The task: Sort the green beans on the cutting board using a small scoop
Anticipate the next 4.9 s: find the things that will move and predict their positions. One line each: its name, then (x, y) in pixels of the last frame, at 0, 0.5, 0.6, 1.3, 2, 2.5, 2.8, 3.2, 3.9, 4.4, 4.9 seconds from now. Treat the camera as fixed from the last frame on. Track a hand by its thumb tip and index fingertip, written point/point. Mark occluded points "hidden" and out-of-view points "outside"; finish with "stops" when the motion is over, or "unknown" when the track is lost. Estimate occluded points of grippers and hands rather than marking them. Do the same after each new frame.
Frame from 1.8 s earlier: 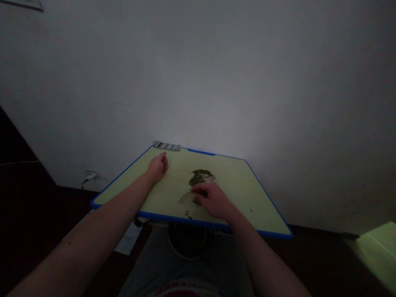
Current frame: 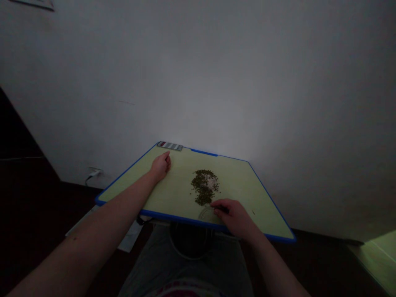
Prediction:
clear plastic scoop: (208, 214) (223, 209) (224, 206) (219, 208) (222, 206) (228, 200) (227, 199) (231, 195) (226, 197) stops
right hand: (218, 211)/(211, 206) (234, 216)/(226, 211) (233, 213)/(225, 208) (231, 211)/(222, 208) (231, 213)/(223, 207) (236, 210)/(229, 203) (235, 207)/(229, 200) (239, 201)/(234, 196) (234, 204)/(227, 198) (239, 200)/(233, 194) (238, 200)/(231, 195)

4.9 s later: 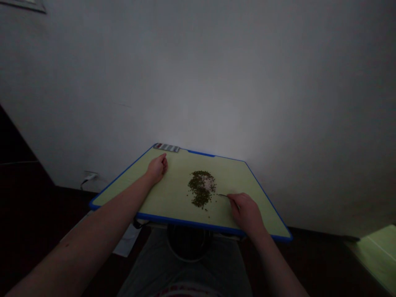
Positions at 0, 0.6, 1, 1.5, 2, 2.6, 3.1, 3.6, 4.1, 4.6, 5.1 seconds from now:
clear plastic scoop: (223, 196) (222, 195) (219, 194) (230, 191) (225, 191) (225, 187) (220, 195) (219, 194) (216, 203) (222, 208) (211, 216)
right hand: (233, 200)/(226, 196) (231, 199)/(224, 195) (226, 198)/(220, 194) (236, 198)/(231, 192) (231, 197)/(225, 191) (230, 192)/(226, 188) (228, 197)/(223, 194) (227, 193)/(223, 190) (224, 201)/(220, 198) (229, 208)/(225, 204) (221, 215)/(216, 211)

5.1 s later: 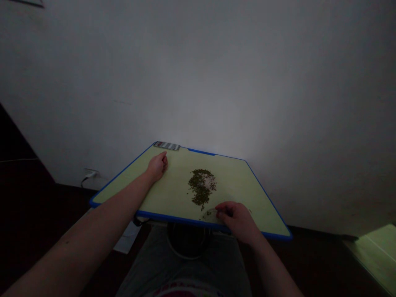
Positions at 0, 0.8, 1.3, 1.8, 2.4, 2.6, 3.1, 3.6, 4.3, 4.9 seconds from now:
clear plastic scoop: (212, 214) (211, 215) (218, 209) (215, 206) (231, 193) (233, 187) (221, 205) (212, 215) (210, 211) (207, 214)
right hand: (222, 214)/(216, 210) (221, 214)/(216, 210) (227, 208)/(223, 205) (223, 206)/(219, 202) (237, 192)/(235, 189) (240, 188)/(238, 185) (229, 205)/(226, 202) (221, 214)/(216, 211) (220, 210)/(215, 206) (216, 212)/(212, 208)

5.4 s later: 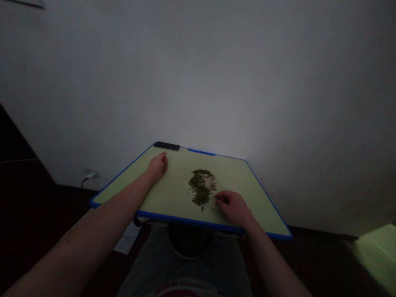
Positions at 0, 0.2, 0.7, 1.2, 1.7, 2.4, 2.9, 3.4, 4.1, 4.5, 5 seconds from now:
clear plastic scoop: (212, 202) (213, 203) (203, 210) (203, 210) (205, 210) (216, 198) (211, 204) (213, 198) (217, 196) (213, 201) (211, 205)
right hand: (219, 201)/(216, 198) (220, 202)/(217, 199) (213, 207)/(208, 204) (212, 208)/(207, 204) (216, 207)/(211, 203) (222, 196)/(219, 193) (220, 203)/(216, 199) (220, 196)/(217, 193) (224, 196)/(221, 193) (220, 199)/(216, 196) (221, 203)/(216, 200)

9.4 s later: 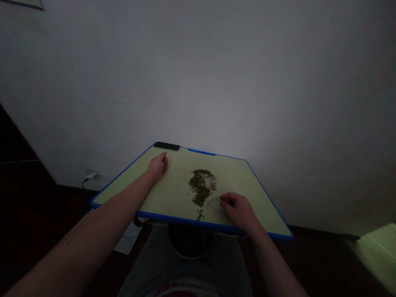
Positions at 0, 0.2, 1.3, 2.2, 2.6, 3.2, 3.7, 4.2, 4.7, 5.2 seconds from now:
clear plastic scoop: (215, 204) (213, 205) (222, 196) (224, 196) (230, 190) (236, 192) (210, 202) (210, 206) (210, 207) (206, 211)
right hand: (223, 203)/(219, 200) (222, 204)/(218, 200) (230, 195)/(226, 192) (231, 193)/(229, 190) (237, 190)/(234, 188) (240, 190)/(239, 188) (218, 200)/(213, 196) (219, 204)/(214, 202) (219, 205)/(214, 202) (216, 208)/(210, 206)

